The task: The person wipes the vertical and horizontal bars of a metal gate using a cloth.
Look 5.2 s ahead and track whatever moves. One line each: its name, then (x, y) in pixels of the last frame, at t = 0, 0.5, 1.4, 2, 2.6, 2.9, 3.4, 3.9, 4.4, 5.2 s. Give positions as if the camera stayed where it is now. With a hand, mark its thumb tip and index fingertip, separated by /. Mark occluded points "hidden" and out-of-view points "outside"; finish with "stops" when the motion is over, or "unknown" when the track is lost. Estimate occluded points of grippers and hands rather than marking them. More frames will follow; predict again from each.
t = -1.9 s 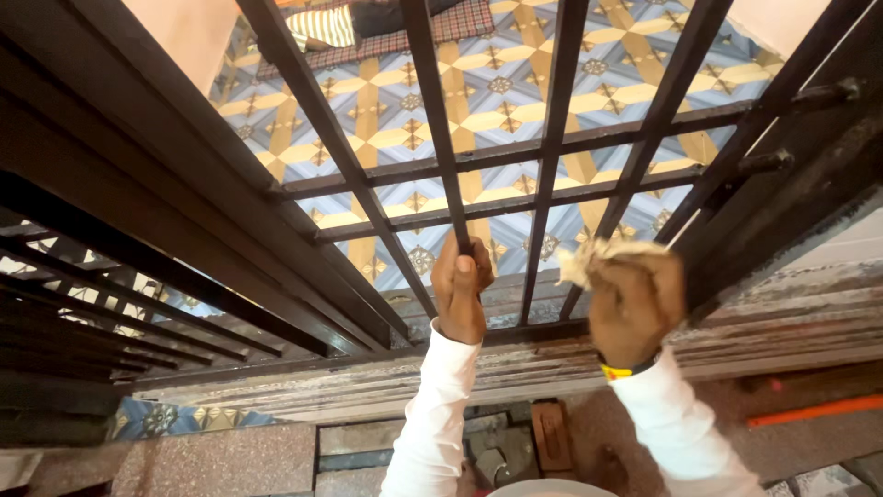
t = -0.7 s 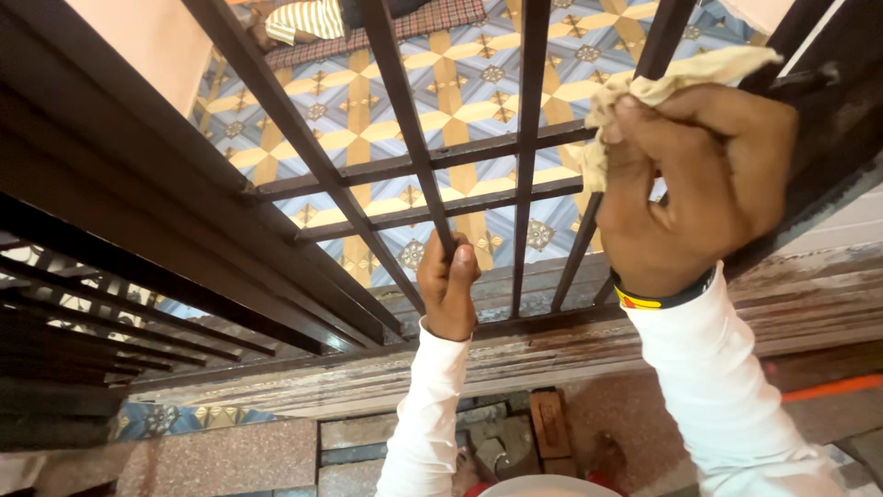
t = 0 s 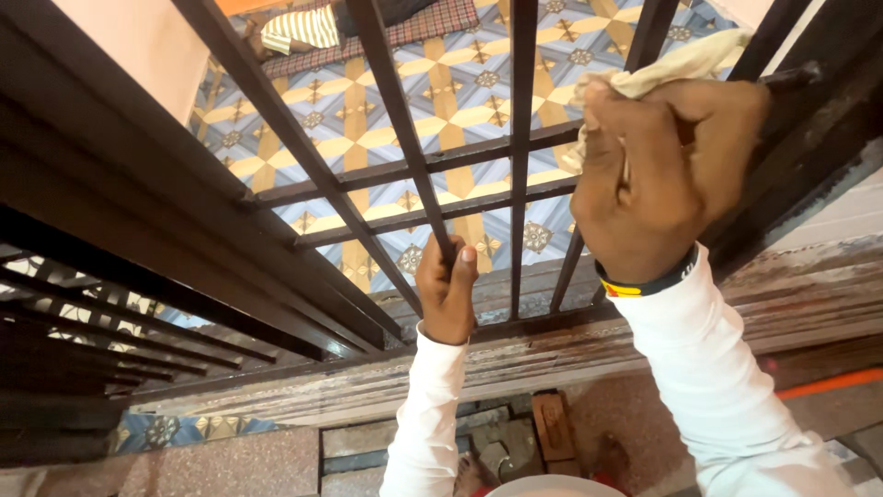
beige cleaning cloth: (642, 77) (604, 182) (626, 123) (601, 200) (583, 248) (746, 103) (693, 174) (651, 227) (709, 114) (688, 134)
left hand: (468, 248)/(466, 255) (476, 248)/(472, 257) (477, 253)/(474, 259) (473, 252)/(469, 258) (472, 243)/(466, 247) (525, 272)/(487, 265) (591, 211)/(583, 170) (590, 217)/(578, 175) (582, 223)/(568, 175) (577, 236)/(565, 189)
right hand: (606, 125)/(606, 122) (591, 182)/(591, 182) (630, 133)/(633, 133) (619, 186)/(637, 169) (596, 248)/(601, 242) (779, 109)/(770, 102) (677, 177)/(686, 194) (666, 220)/(664, 227) (724, 108)/(732, 118) (708, 132)/(712, 151)

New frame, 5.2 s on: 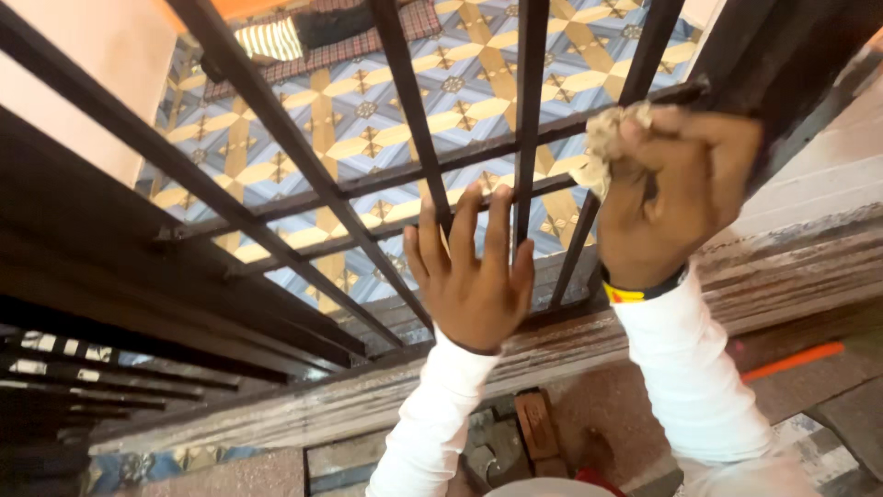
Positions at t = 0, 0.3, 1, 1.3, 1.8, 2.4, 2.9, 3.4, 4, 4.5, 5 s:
beige cleaning cloth: (610, 138) (566, 274) (540, 157) (532, 221) (548, 205) (562, 192) (538, 144) (483, 258) (455, 281) (460, 284) (346, 225)
left hand: (520, 242)/(501, 197) (575, 326)/(567, 283) (523, 206)/(525, 184) (513, 258)/(511, 243) (513, 234)/(519, 207) (516, 231)/(532, 205) (499, 202)/(501, 178) (449, 274)/(455, 261) (445, 287)/(446, 273) (461, 283)/(451, 275) (354, 250)/(338, 240)
right hand: (628, 136)/(632, 153) (575, 275)/(579, 270) (543, 172)/(586, 117) (562, 174)/(589, 139) (572, 167)/(601, 138) (578, 173)/(599, 152) (550, 161)/(560, 131) (542, 163)/(566, 124) (549, 164)/(567, 122) (547, 166)/(574, 123) (564, 172)/(582, 127)

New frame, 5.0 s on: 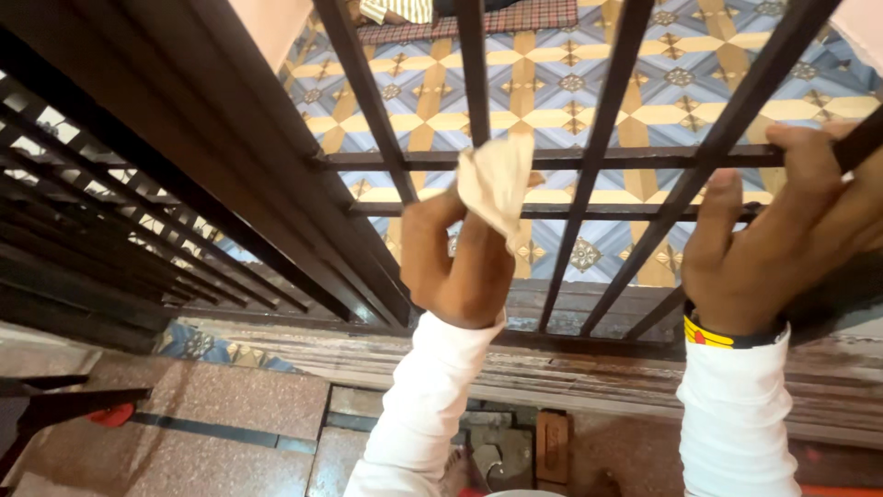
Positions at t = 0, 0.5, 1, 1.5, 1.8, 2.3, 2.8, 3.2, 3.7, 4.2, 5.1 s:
beige cleaning cloth: (498, 179) (488, 188) (484, 277) (482, 266) (436, 256) (408, 255) (396, 219) (424, 264) (434, 282) (444, 257) (473, 285)
left hand: (493, 206)/(490, 189) (507, 200)/(478, 190) (508, 265)/(487, 257) (514, 255)/(490, 247) (465, 249)/(441, 238) (446, 235)/(428, 230) (447, 207)/(424, 200) (460, 252)/(432, 244) (463, 268)/(437, 266) (473, 256)/(459, 259) (490, 278)/(485, 277)
right hand: (735, 188)/(776, 144) (639, 209)/(765, 149) (662, 202)/(730, 151) (663, 199)/(740, 156) (676, 204)/(742, 156) (689, 204)/(717, 173) (702, 199)/(732, 174) (700, 205)/(725, 182) (702, 209)/(712, 201) (707, 205)/(698, 195) (709, 203)/(705, 201)

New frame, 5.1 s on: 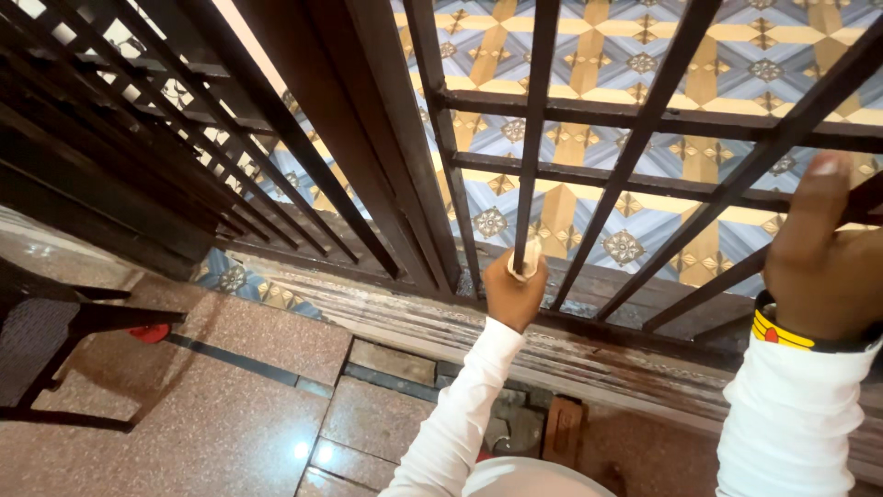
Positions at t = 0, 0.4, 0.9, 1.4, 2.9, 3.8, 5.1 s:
beige cleaning cloth: (526, 260) (532, 212) (535, 224) (521, 258) (524, 249) (521, 259) (577, 241)
left hand: (545, 255)/(540, 253) (563, 206)/(550, 214) (559, 226)/(551, 218) (541, 253)/(535, 258) (544, 244)/(538, 242) (540, 254)/(534, 259) (584, 272)/(579, 259)
right hand: (827, 205)/(818, 204) (831, 201)/(826, 193) (829, 198)/(813, 195) (631, 253)/(761, 223) (610, 247)/(629, 264) (605, 246)/(624, 261) (615, 256)/(636, 269)

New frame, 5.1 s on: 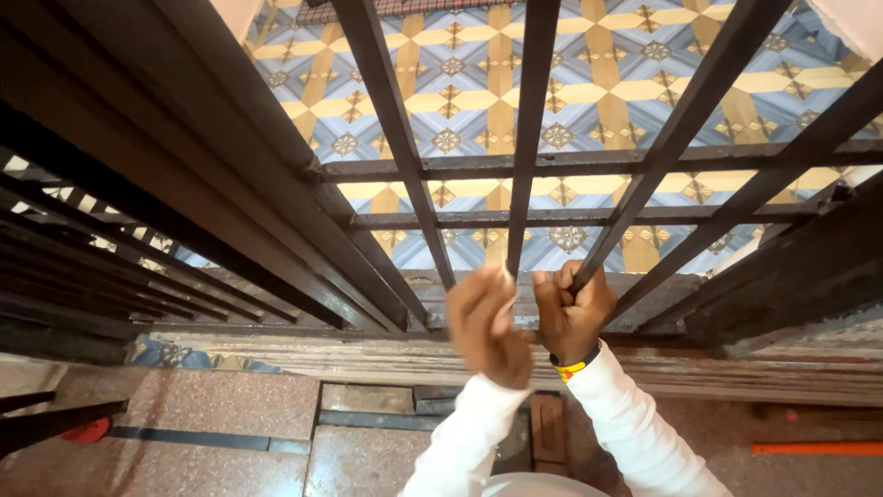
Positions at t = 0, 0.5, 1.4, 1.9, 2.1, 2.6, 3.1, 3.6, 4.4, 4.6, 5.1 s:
beige cleaning cloth: (499, 273) (501, 296) (502, 290) (499, 277) (501, 294) (500, 265) (562, 262) (551, 296) (548, 286) (564, 240) (549, 295)
left hand: (511, 306)/(506, 289) (526, 282)/(523, 288) (529, 278)/(519, 299) (531, 263)/(517, 291) (528, 277)/(512, 302) (518, 253)/(509, 256) (587, 262)/(568, 252) (583, 284)/(571, 302) (580, 283)/(570, 301) (603, 238)/(592, 265) (584, 285)/(576, 300)
right hand: (543, 271)/(564, 281) (547, 277)/(559, 275) (574, 294)/(556, 277) (571, 287)/(554, 276) (567, 286)/(551, 272) (562, 282)/(548, 276) (602, 302)/(603, 277) (602, 273)/(647, 273) (628, 283)/(650, 254) (613, 266)/(643, 253) (604, 263)/(620, 264)

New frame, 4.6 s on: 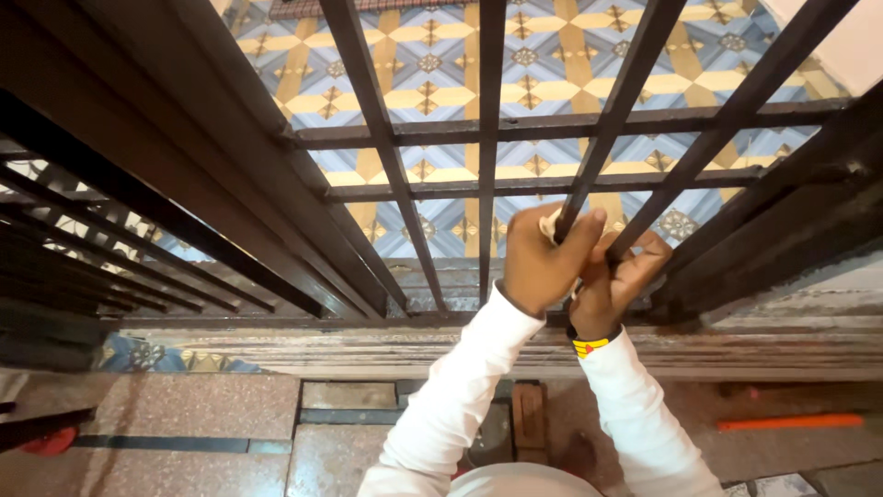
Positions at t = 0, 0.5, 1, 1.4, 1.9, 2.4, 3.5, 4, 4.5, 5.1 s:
beige cleaning cloth: (553, 225) (538, 281) (546, 248) (544, 255) (533, 286) (550, 236) (533, 283) (510, 302) (590, 309) (649, 230)
left hand: (591, 222)/(581, 249) (572, 271)/(564, 285) (592, 245)/(593, 252) (589, 245)/(584, 256) (566, 281)/(553, 297) (593, 236)/(590, 249) (567, 280)/(548, 295) (517, 315)/(514, 288) (538, 368)/(563, 288) (555, 240)/(583, 202)
right hand: (600, 250)/(628, 237) (592, 247)/(607, 249) (629, 270)/(604, 247) (628, 279)/(604, 251) (630, 275)/(605, 250) (624, 276)/(604, 251) (615, 266)/(605, 254) (577, 331)/(612, 292) (603, 329)/(604, 313) (604, 228)/(648, 207)

